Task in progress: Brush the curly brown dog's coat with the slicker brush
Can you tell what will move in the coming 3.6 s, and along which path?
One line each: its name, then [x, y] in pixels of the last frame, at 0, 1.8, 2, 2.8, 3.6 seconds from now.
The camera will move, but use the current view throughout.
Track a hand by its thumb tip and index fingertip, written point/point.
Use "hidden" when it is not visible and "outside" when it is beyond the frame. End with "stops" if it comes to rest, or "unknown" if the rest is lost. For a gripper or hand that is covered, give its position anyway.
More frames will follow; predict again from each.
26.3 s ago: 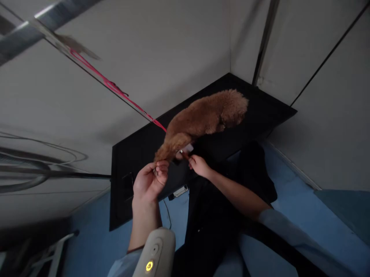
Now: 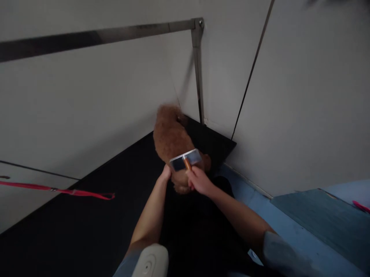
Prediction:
slicker brush with orange handle: [186, 161] [167, 150] [165, 154] [164, 158] [168, 171]
curly brown dog: [175, 144] hidden [175, 177] [173, 175] [172, 173]
right hand: [187, 180]/[188, 185] [162, 150]/[162, 151] [163, 150]/[164, 150] [155, 155]/[159, 153] [161, 156]/[165, 155]

